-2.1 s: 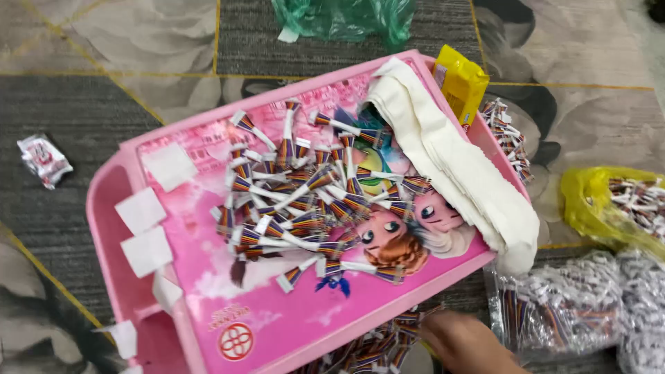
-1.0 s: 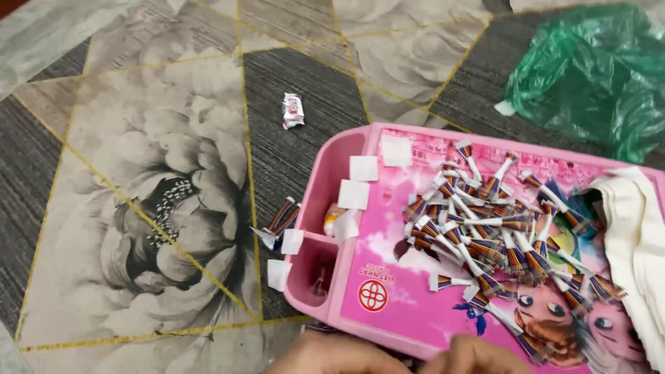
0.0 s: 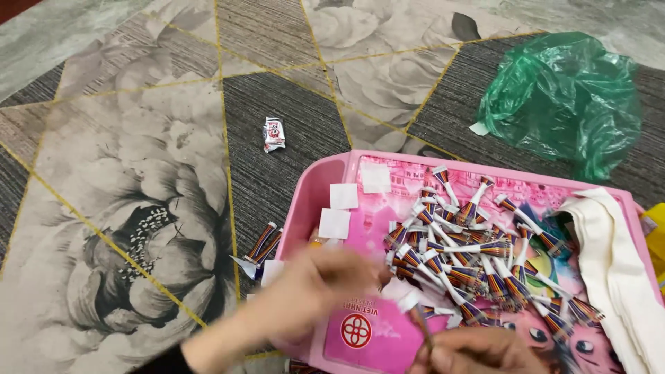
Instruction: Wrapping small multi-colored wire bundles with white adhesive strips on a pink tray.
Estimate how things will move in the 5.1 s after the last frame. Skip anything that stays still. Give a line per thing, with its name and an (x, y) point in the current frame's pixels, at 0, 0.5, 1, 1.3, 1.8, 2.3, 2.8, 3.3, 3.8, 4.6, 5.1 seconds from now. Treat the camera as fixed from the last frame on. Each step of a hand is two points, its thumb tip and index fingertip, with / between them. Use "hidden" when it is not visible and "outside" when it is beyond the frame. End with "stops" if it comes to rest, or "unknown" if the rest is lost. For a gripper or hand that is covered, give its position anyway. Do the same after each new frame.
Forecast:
multi-colored wire bundle: (421, 324) (441, 303) (443, 302) (434, 310) (429, 310) (413, 363) outside outside outside (439, 335) (443, 311)
white adhesive square: (334, 223) (399, 277) (431, 337) (427, 334) (416, 317) (421, 339) (434, 367) outside outside (426, 372) (443, 311)
left hand: (367, 294)/(379, 282) (389, 283)/(386, 274) (424, 342)/(424, 336) (433, 335)/(419, 338) (434, 334)/(412, 339) outside outside outside/(392, 373) outside outside/(413, 366) (424, 335)/(437, 279)
right hand: (444, 361)/(423, 360) (453, 319)/(428, 303) (455, 331)/(447, 308) (445, 346)/(432, 317) (448, 357)/(446, 334) outside outside/(442, 336) outside outside outside (474, 328)/(454, 299)

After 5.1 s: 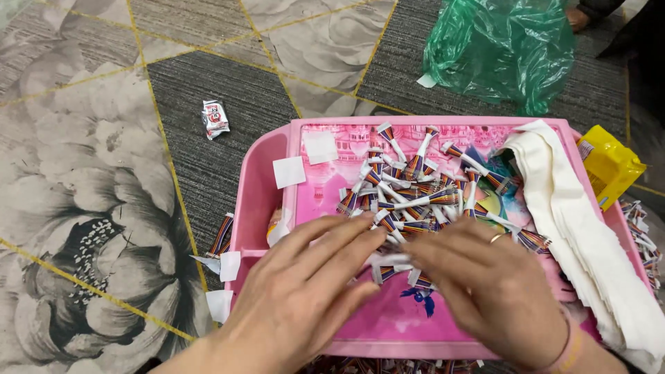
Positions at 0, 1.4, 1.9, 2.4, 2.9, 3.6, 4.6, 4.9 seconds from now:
multi-colored wire bundle: hidden (381, 298) (380, 299) (370, 300) (403, 257) (400, 265) (398, 280) (377, 317)
white adhesive square: (289, 171) (289, 171) (289, 171) (298, 164) (357, 241) (396, 293) (384, 269) (384, 299)
left hand: (375, 286)/(380, 229) (378, 279)/(379, 254) (378, 311)/(394, 303) (302, 139)/(301, 133) (353, 239)/(350, 232) (401, 295)/(384, 288) (358, 326)/(375, 360) (371, 342)/(389, 327)
right hand: (427, 271)/(405, 247) (395, 320)/(377, 327) (402, 321)/(385, 338) (385, 321)/(372, 316) (414, 267)/(397, 267) (418, 295)/(408, 271) (422, 310)/(423, 298) (415, 344)/(399, 333)

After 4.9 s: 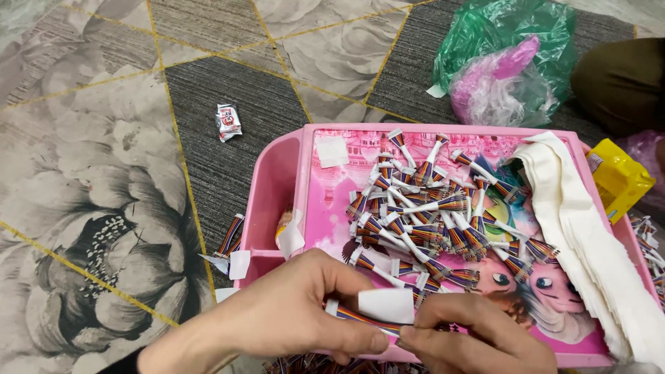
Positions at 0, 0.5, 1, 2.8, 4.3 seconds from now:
multi-colored wire bundle: (379, 324) (402, 341) (388, 331) (448, 293) (448, 293)
white adhesive square: (387, 305) (395, 342) (385, 331) (447, 293) (447, 293)
multi-colored wire bundle: hidden hidden hidden (398, 360) (377, 330)
left hand: (373, 348)/(391, 334) (365, 358)/(373, 356) (378, 339)/(361, 334) outside (352, 321)/(360, 301)
right hand: (416, 353)/(401, 341) (408, 357)/(396, 337) (410, 347)/(400, 331) (423, 322)/(393, 321) (395, 350)/(379, 363)

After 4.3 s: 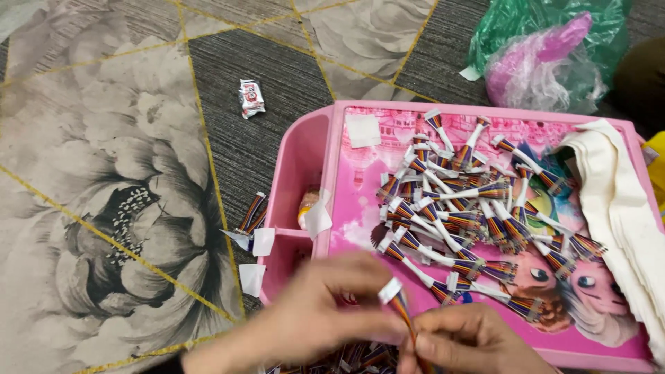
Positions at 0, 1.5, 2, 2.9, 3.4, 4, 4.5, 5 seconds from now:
multi-colored wire bundle: (407, 322) (411, 282) (395, 334) (411, 338) (413, 332) (422, 294) (410, 288) (415, 290)
white adhesive square: (317, 217) (400, 300) (404, 316) (411, 337) (415, 331) (423, 293) (411, 287) (416, 290)
left hand: (385, 312)/(393, 291) (419, 297)/(402, 297) (391, 360)/(403, 345) (397, 345)/(371, 345) (388, 334)/(389, 327) (405, 330)/(409, 285) unknown
right hand: (424, 343)/(406, 355) (435, 322)/(427, 299) (430, 361)/(417, 351) (427, 352)/(421, 339) (423, 345)/(416, 333) (439, 306)/(424, 288) (439, 276)/(433, 245) (443, 311)/(424, 289)

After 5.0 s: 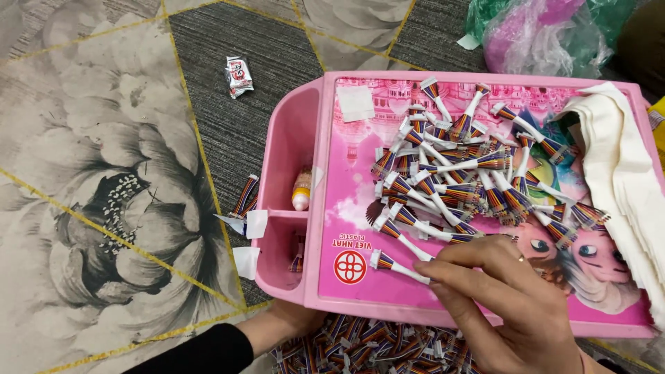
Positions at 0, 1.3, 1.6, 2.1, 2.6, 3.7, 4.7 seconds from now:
multi-colored wire bundle: hidden (406, 302) (396, 319) (394, 300) (400, 279) (393, 269) (372, 323)
white adhesive square: (256, 223) (256, 223) (256, 223) (256, 223) (258, 230) (391, 296) (387, 304)
left hand: outside/(340, 355) (385, 293)/(402, 245) (390, 339)/(405, 324) (281, 212)/(291, 203) (253, 229)/(259, 233) (399, 295)/(390, 311) (367, 349)/(394, 326)
right hand: (438, 294)/(419, 272) (422, 317)/(410, 322) (416, 344)/(415, 351) (415, 324)/(395, 321) (416, 305)/(397, 291) (421, 311)/(403, 279) (412, 352)/(405, 346)

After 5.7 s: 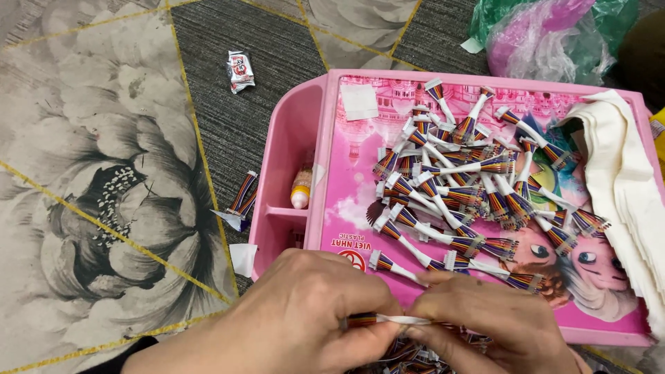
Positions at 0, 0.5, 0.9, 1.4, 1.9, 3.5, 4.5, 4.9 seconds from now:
multi-colored wire bundle: (397, 320) (397, 318) (405, 286) (414, 236) (419, 245) stops
white adhesive square: (401, 320) (397, 318) (405, 286) (414, 236) (418, 245) stops
multi-colored wire bundle: hidden hidden hidden hidden (387, 286) (372, 336) (385, 275) (383, 282)
white adhesive square: (243, 259) (243, 259) (243, 259) (243, 259) (243, 259) (243, 259) (377, 301) (374, 290)
left hand: (383, 328)/(371, 322) (381, 329)/(366, 326) (393, 297)/(395, 267) (307, 324)/(317, 306) (350, 313)/(337, 336) (359, 354)/(370, 340) (386, 304)/(373, 303) (380, 296)/(366, 305)
right hand: (423, 337)/(415, 320) (415, 325)/(412, 317) (429, 299)/(412, 283) (430, 253)/(428, 224) (438, 364)/(403, 370) (393, 359)/(376, 370) (406, 318)/(390, 284) (410, 317)/(387, 281)

